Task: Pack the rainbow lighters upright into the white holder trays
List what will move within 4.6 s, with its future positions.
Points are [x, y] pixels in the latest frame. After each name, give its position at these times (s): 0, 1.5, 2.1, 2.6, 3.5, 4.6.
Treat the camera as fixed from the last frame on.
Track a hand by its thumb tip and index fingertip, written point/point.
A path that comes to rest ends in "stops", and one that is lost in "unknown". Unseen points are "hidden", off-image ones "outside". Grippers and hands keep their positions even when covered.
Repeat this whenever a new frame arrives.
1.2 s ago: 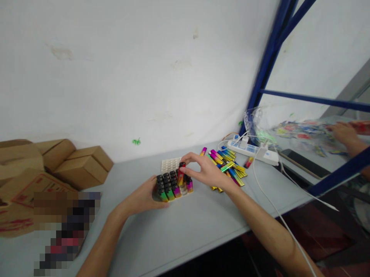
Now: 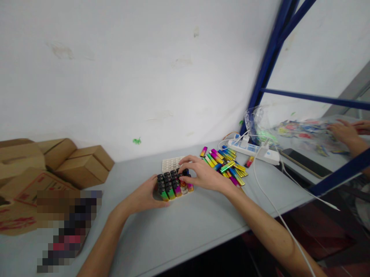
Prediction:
green and gold lighter: hidden hidden hidden [209, 156] [196, 156] [193, 158]
right hand: [180, 179]/[179, 176] [181, 176]/[180, 174] [180, 176]/[180, 174] [199, 153]/[198, 154] [192, 151]/[188, 154] [188, 159]/[186, 159]

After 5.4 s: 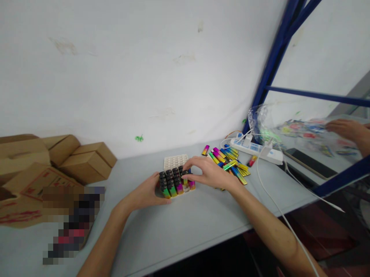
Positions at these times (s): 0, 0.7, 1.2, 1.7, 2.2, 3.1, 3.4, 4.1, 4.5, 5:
silver and gold lighter: hidden hidden hidden [207, 177] [204, 168] [207, 163] [205, 167] [186, 185] stops
right hand: [182, 179]/[184, 173] [181, 184]/[182, 178] [186, 175]/[184, 169] [207, 178]/[205, 175] [201, 166]/[200, 168] [206, 152]/[202, 168] [201, 161]/[195, 160] [185, 185]/[184, 179] [184, 185]/[182, 179] [186, 187]/[181, 172]

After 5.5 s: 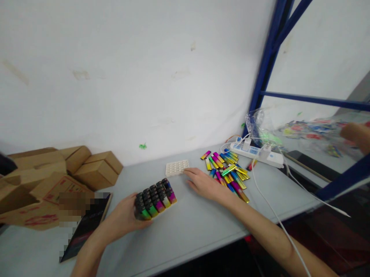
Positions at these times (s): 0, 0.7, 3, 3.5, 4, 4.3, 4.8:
white holder tray filled with lighters: [156, 202] [161, 168] [168, 163] stops
white holder tray: [177, 168] [178, 189] [177, 188] [177, 188] [177, 188] [177, 188] [180, 186]
silver and gold lighter: [165, 200] [168, 166] [174, 161] stops
blue and gold lighter: hidden [211, 176] [210, 179] [205, 174] [200, 166] [195, 161] [199, 166]
left hand: [149, 220]/[149, 206] [160, 181]/[153, 174] unknown
right hand: [188, 181]/[181, 173] [189, 200]/[186, 197] [210, 178]/[208, 177] [206, 182]/[203, 181] [198, 172]/[196, 170] [190, 154]/[194, 167] [189, 165]/[198, 172]

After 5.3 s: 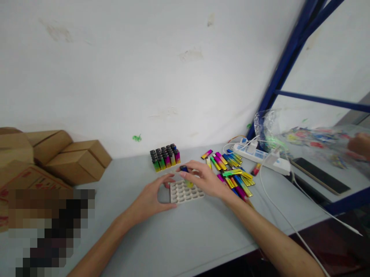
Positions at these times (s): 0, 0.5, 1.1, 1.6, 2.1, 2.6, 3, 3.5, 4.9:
blue and gold lighter: [187, 175] [175, 180] [173, 181] [169, 181] stops
silver and gold lighter: [209, 164] [209, 164] [209, 164] [209, 163] [204, 162] [199, 166] [200, 169] [197, 168] [175, 185]
left hand: [174, 203]/[174, 175] [178, 206]/[178, 183] [178, 207]/[174, 187] [174, 203]/[170, 185] [175, 203]/[170, 186] [176, 203]/[171, 186] [175, 203]/[171, 186] [175, 203]/[171, 186] [179, 205]/[173, 189]
right hand: [180, 173]/[180, 176] [174, 181]/[176, 180] [170, 184]/[175, 184] [205, 163]/[207, 161] [206, 167]/[203, 164] [193, 166]/[194, 174] [192, 168]/[200, 179] [190, 168]/[194, 175] [174, 186]/[172, 182]

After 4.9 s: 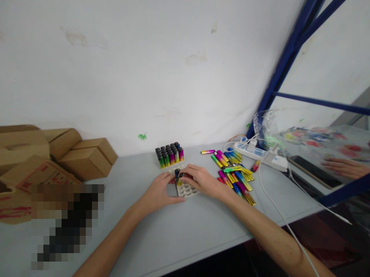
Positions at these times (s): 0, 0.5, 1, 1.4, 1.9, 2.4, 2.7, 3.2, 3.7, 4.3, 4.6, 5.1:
magenta and gold lighter: [208, 152] [208, 152] [204, 151] [196, 158] [196, 154] [193, 168] [195, 171] [194, 172] [187, 172] [182, 177] [180, 179] [178, 181]
right hand: [179, 180]/[177, 177] [188, 169]/[188, 167] [205, 152]/[201, 154] [191, 159]/[189, 154] [191, 157]/[190, 157] [190, 159]/[191, 175] [190, 161]/[195, 176] [189, 162]/[193, 177] [184, 170]/[182, 172] [178, 179]/[180, 174] [178, 182]/[177, 177] [180, 183]/[183, 173]

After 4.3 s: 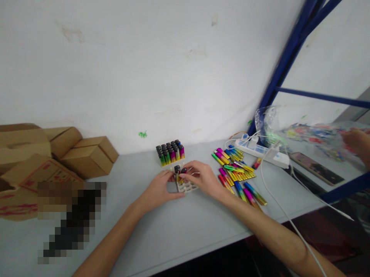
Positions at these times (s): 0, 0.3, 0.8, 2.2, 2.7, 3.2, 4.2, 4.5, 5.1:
red and gold lighter: [225, 184] [225, 184] [225, 184] [198, 174] [197, 174] [189, 174] [180, 183] stops
pink and gold lighter: [226, 176] [226, 176] [226, 176] [226, 176] [226, 176] [226, 176] [226, 176] [226, 176] [217, 171]
right hand: [179, 176]/[181, 172] [179, 179]/[179, 174] [181, 180]/[184, 170] [191, 164]/[199, 179] [192, 165]/[197, 177] [187, 171]/[186, 168] [178, 185]/[179, 180] [188, 179]/[189, 173] [213, 171]/[212, 172]

